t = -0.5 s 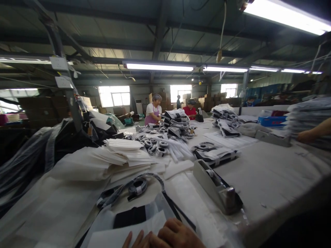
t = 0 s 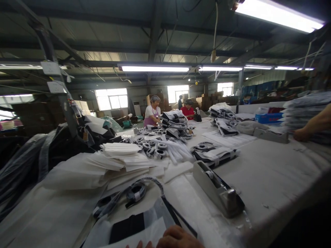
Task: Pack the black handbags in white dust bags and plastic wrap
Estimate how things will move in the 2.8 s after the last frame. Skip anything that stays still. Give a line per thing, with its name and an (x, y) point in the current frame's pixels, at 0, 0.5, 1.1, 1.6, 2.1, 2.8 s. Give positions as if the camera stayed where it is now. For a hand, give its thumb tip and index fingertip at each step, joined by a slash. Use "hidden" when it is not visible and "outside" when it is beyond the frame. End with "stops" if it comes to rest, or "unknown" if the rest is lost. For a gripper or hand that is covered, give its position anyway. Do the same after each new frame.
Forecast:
clear plastic strip: (154, 233) (156, 235) (154, 241) (153, 237) (154, 235) (154, 244)

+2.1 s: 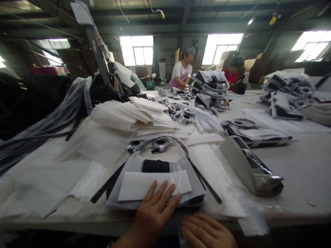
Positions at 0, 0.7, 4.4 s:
left hand: (172, 206)/(181, 197) (168, 214)/(178, 203) unknown
right hand: (198, 238)/(182, 232) (190, 202)/(179, 201) (294, 221)/(270, 212)

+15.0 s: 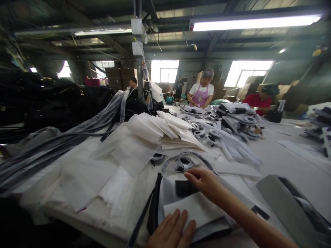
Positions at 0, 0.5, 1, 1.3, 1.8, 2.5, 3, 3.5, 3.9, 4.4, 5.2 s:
black handbag in translucent wrap: (192, 205) (195, 204) (195, 204) (195, 204) (195, 204) (195, 204) (197, 203) (199, 203) (198, 204) (197, 202) (193, 201)
folded white dust bag: (193, 211) (196, 210) (196, 210) (196, 210) (196, 210) (196, 210) (198, 208) (200, 208) (199, 209) (197, 207) (195, 205)
clear plastic strip: (228, 219) (227, 215) (227, 211) (227, 211) (227, 211) (227, 211) (231, 214) (233, 216) (231, 213) (229, 212) (229, 210)
clear plastic strip: hidden (177, 169) (173, 172) (177, 170) (183, 198) (186, 209) (189, 218) (191, 220) (189, 220) (188, 209) (188, 208)
right hand: (186, 175)/(187, 180) (173, 160)/(175, 164) (173, 161)/(173, 155) (176, 153)/(175, 156) (188, 205)/(181, 205) (203, 243)/(188, 236) outside outside outside (202, 244)/(195, 238) outside

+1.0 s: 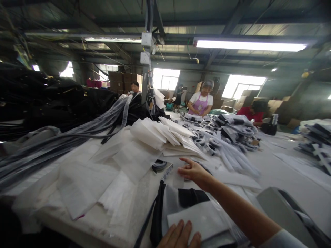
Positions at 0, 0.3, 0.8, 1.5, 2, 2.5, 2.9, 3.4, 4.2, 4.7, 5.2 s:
black handbag in translucent wrap: (194, 215) (194, 215) (194, 215) (194, 215) (198, 215) (200, 215) (199, 216) (198, 214) (195, 213) (198, 218) (204, 220)
folded white dust bag: (197, 221) (197, 221) (197, 221) (197, 221) (200, 220) (202, 221) (201, 221) (200, 219) (198, 217) (201, 222) (206, 227)
clear plastic strip: (228, 220) (228, 220) (228, 220) (228, 220) (235, 227) (237, 228) (235, 225) (232, 224) (230, 221) (234, 227) (234, 226)
clear plastic strip: (177, 180) (181, 178) (190, 208) (191, 219) (195, 229) (197, 232) (195, 231) (193, 219) stops
left hand: (193, 247)/(197, 235) (195, 247)/(199, 238) outside/(200, 240) outside/(189, 239) outside/(199, 246) outside/(200, 247) outside/(198, 244) outside/(199, 242) outside outside outside
right hand: (177, 168)/(176, 163) (182, 161)/(179, 163) (195, 215)/(188, 215) outside outside outside outside outside outside outside outside

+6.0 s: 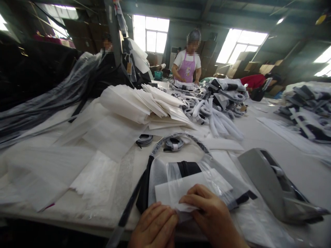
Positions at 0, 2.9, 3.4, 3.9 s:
right hand: (193, 205)/(182, 206) (329, 223)/(314, 221) outside outside

